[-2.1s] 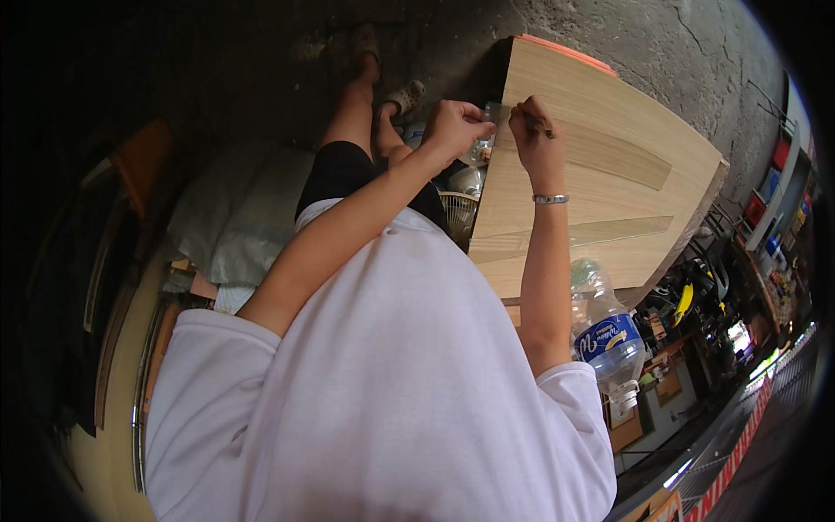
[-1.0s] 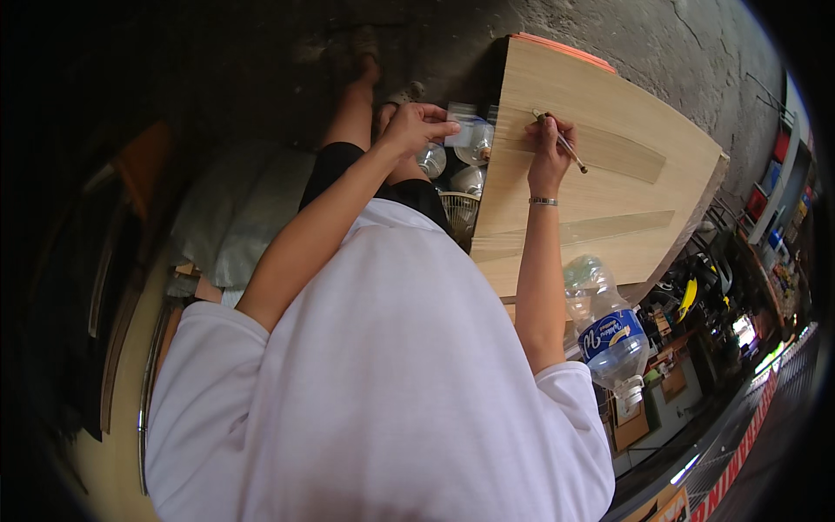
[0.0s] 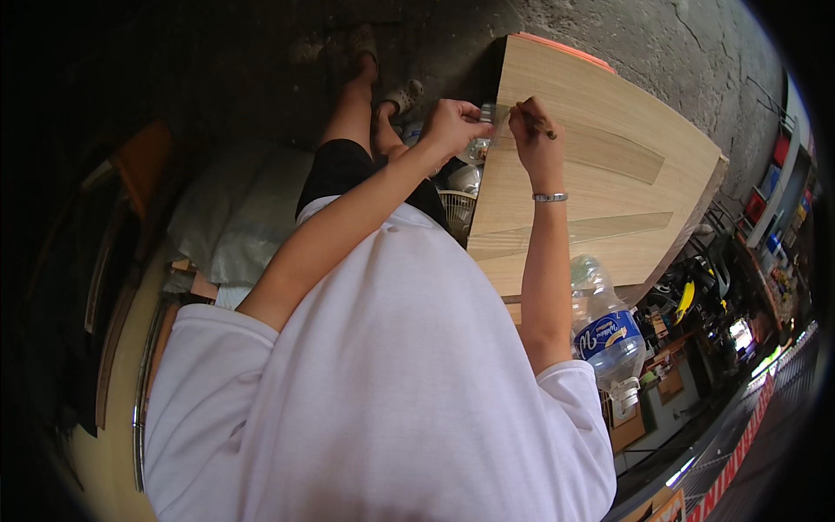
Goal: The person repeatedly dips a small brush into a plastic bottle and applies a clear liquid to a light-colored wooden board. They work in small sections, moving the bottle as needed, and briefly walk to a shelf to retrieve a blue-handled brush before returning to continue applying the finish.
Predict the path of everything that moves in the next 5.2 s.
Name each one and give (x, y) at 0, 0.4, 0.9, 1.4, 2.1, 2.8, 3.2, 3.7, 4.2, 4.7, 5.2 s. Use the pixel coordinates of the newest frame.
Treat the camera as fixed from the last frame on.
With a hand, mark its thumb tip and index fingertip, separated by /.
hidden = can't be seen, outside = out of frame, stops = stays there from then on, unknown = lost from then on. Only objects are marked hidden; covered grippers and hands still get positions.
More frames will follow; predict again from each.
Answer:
pen-shaped glass cutter: (536, 123) (526, 134) (560, 148) (554, 141) (529, 118) (564, 151) (540, 209) (563, 333) (570, 377) (560, 369) (576, 283)
stack of small clear glass pieces: (483, 123) (484, 122) (460, 121) (476, 120) (478, 120) (458, 122) (497, 136) (590, 310) (600, 372) (602, 359) hidden
left hand: (493, 130)/(488, 122) (492, 128)/(486, 121) (464, 125)/(459, 117) (483, 126)/(476, 119) (488, 125)/(482, 114) (455, 123)/(451, 115) (492, 139)/(495, 127) (592, 316)/(595, 300) (578, 305)/(571, 289) (495, 124)/(478, 128) (475, 117)/(467, 108)
right hand: (514, 110)/(522, 113) (506, 130)/(513, 131) (550, 126)/(545, 127) (538, 120)/(536, 122) (510, 109)/(517, 110) (557, 130)/(554, 128) (532, 188)/(527, 178) (572, 316)/(566, 318) (592, 371)/(580, 373) (581, 368)/(587, 358) (590, 292)/(583, 260)

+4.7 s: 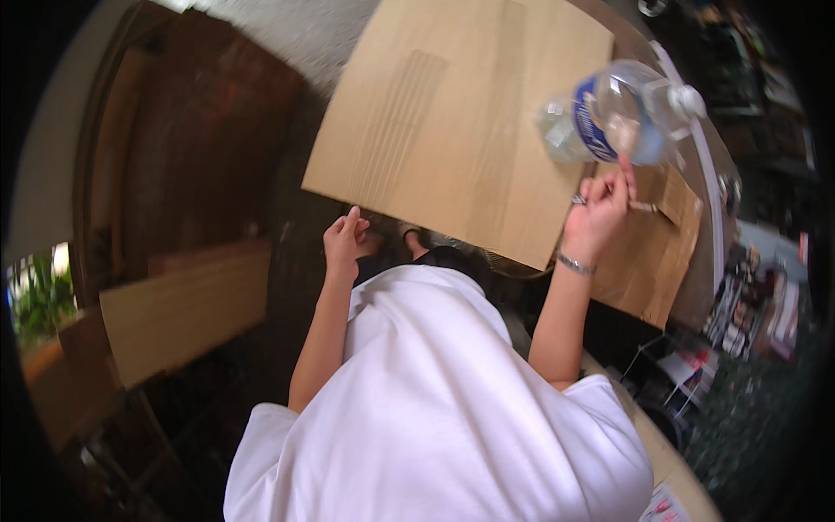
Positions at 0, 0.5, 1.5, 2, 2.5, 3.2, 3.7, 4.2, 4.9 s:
pen-shaped glass cutter: (616, 204) (475, 177) (376, 167) (365, 171) (373, 182) (373, 163) (370, 172) (365, 174) (387, 158)
bunch of narrow clear glass strips: (399, 130) (400, 133) (389, 134) (394, 132) (394, 134) (386, 148) (393, 136) (394, 132) (393, 141)
stack of small clear glass pieces: hidden hidden hidden hidden hidden (367, 216) (376, 201) (379, 197) (371, 222)
left hand: (359, 210)/(362, 221) (372, 209)/(370, 210) (370, 203)/(368, 202) (375, 200)/(374, 200) (374, 197)/(374, 198) (369, 219)/(369, 218) (377, 201)/(377, 203) (380, 196)/(381, 199) (372, 221)/(372, 221)
right hand: (626, 173)/(617, 159) (482, 165)/(460, 163) (360, 178)/(361, 172) (354, 186)/(358, 181) (370, 197)/(370, 193) (358, 171)/(359, 171) (358, 184)/(361, 181) (359, 186)/(360, 182) (374, 166)/(376, 167)

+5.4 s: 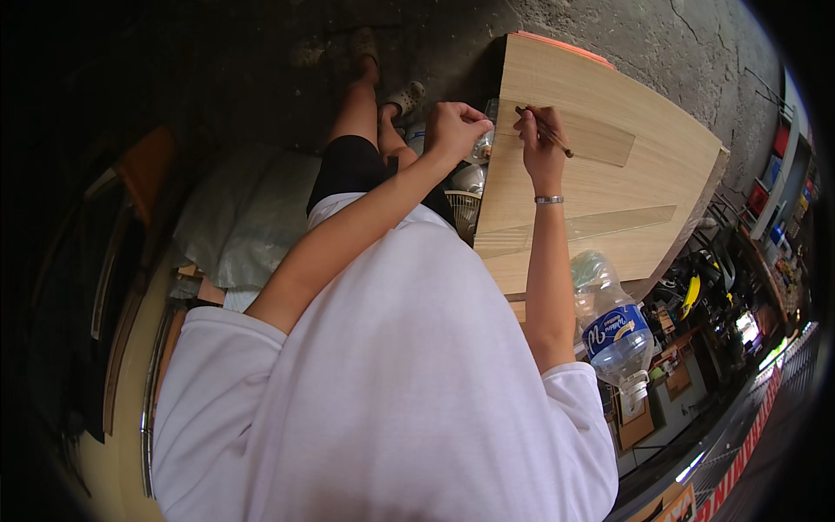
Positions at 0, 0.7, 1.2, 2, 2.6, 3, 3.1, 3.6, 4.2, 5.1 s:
pen-shaped glass cutter: (545, 130) (561, 141) (566, 140) (564, 139) (552, 135) (546, 129) (545, 128) (547, 127) (535, 112) (559, 140)
stack of small clear glass pieces: (488, 120) hidden hidden (480, 120) (487, 115) (482, 116) (481, 118) (482, 118) (486, 114) (469, 117)
left hand: (487, 125)/(481, 123) (460, 122)/(465, 102) (478, 141)/(490, 102) (483, 121)/(471, 109) (491, 118)/(485, 112) (483, 119)/(478, 108) (483, 120)/(479, 109) (484, 122)/(478, 110) (491, 119)/(486, 113) (468, 122)/(462, 116)
right hand: (527, 113)/(527, 113) (545, 119)/(542, 118) (552, 117)/(550, 115) (549, 118)/(547, 117) (539, 113)/(538, 114) (535, 107)/(533, 108) (533, 106)/(531, 107) (534, 105)/(532, 106) (516, 99)/(520, 102) (549, 119)/(543, 120)

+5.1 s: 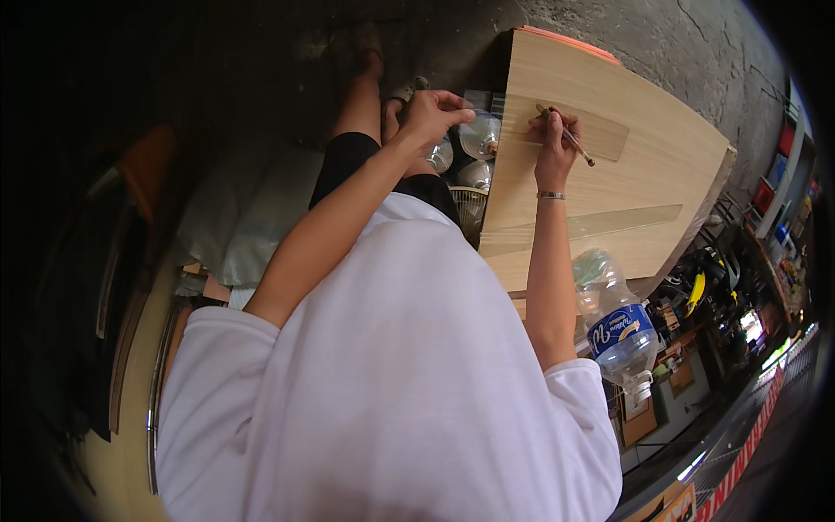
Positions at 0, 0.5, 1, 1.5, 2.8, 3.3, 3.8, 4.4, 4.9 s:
pen-shaped glass cutter: (566, 134) (558, 128) (544, 113) (536, 115) (551, 111) (528, 154) (572, 138) (549, 116) (540, 112)
bunch of narrow clear glass strips: (565, 128) (560, 125) (563, 124) (563, 124) (560, 123) (557, 121) (548, 123) stops
stack of small clear glass pieces: (475, 111) (488, 110) (493, 111) (494, 111) (496, 111) (498, 110) (461, 112) (490, 113) (491, 113)
left hand: (473, 116)/(468, 109) (492, 116)/(481, 107) (496, 117)/(486, 108) (497, 117)/(491, 110) (500, 116)/(489, 106) (503, 118)/(495, 110) (460, 117)/(456, 111) (493, 121)/(483, 112) (497, 120)/(490, 114)
right hand: (556, 113)/(550, 115) (541, 107)/(539, 107) (525, 97)/(528, 99) (516, 106)/(525, 109) (530, 98)/(535, 100) (514, 137)/(519, 142) (562, 116)/(558, 115) (529, 103)/(534, 105) (520, 105)/(527, 105)

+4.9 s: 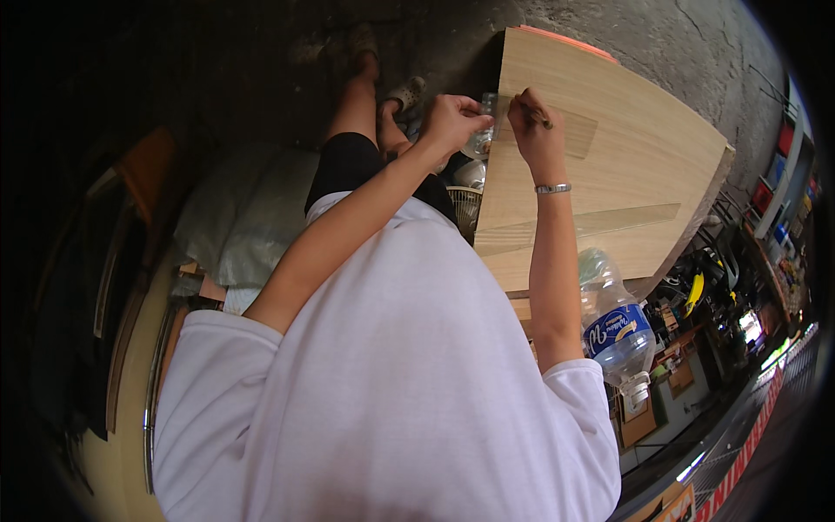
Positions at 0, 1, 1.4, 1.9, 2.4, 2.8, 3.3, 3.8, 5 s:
pen-shaped glass cutter: (534, 114) (558, 134) (542, 118) (526, 131) (555, 136) (554, 135) (538, 118) (516, 164) (572, 290)
bunch of narrow clear glass strips: (541, 124) (523, 120) (529, 121) (530, 123) (522, 125) (508, 124) (514, 125) (519, 125) (539, 150)
stack of small clear glass pieces: (485, 115) (474, 112) (483, 116) (483, 116) (458, 114) (476, 120) (483, 121) (485, 120) (595, 254)
left hand: (492, 122)/(484, 116) (478, 118)/(469, 110) (486, 123)/(477, 112) (491, 122)/(484, 114) (456, 116)/(451, 108) (480, 127)/(473, 115) (493, 128)/(483, 114) (491, 126)/(485, 116) (598, 266)/(598, 249)
right hand: (514, 106)/(520, 106) (547, 114)/(543, 113) (521, 104)/(526, 107) (507, 123)/(513, 124) (543, 115)/(539, 113) (542, 114)/(538, 112) (520, 106)/(525, 108) (503, 152)/(507, 152) (574, 264)/(569, 270)

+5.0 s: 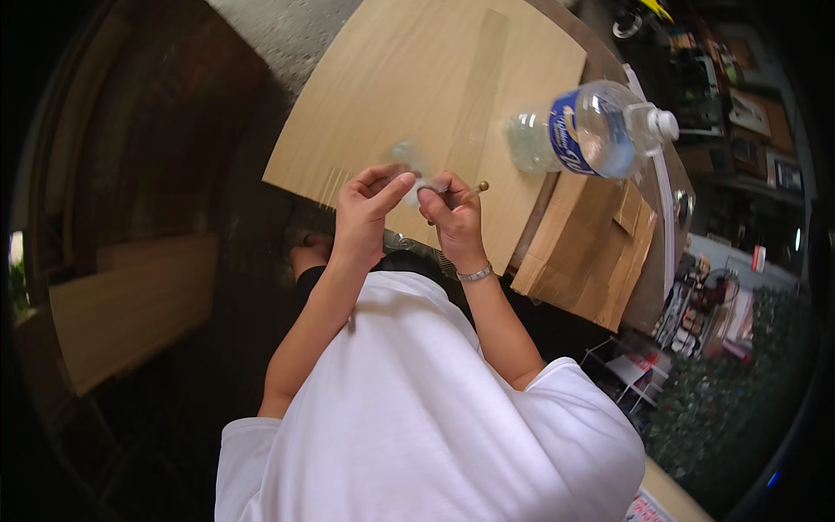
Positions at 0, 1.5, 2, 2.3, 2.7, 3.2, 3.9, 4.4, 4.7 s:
pen-shaped glass cutter: (457, 197) (512, 195) (396, 167) (356, 159) (341, 162) (321, 172) (346, 170) (336, 168) (328, 174)
bunch of narrow clear glass strips: (337, 187) (337, 187) (326, 199) (317, 199) (315, 203) (319, 199) (311, 214) (316, 211) (317, 210)
left hand: (410, 175)/(406, 166) (318, 227)/(317, 230) (344, 206)/(343, 208) (338, 200)/(337, 202) (336, 197)/(333, 198) (341, 195)/(339, 197) (338, 209)/(337, 210) stops
right hand: (422, 192)/(430, 197) (548, 194)/(505, 176) (368, 168)/(371, 160) (336, 168)/(338, 161) (324, 173)/(326, 168) (316, 186)/(318, 181) (329, 176)/(332, 177) (323, 180)/(328, 176) (322, 186)/(322, 181)

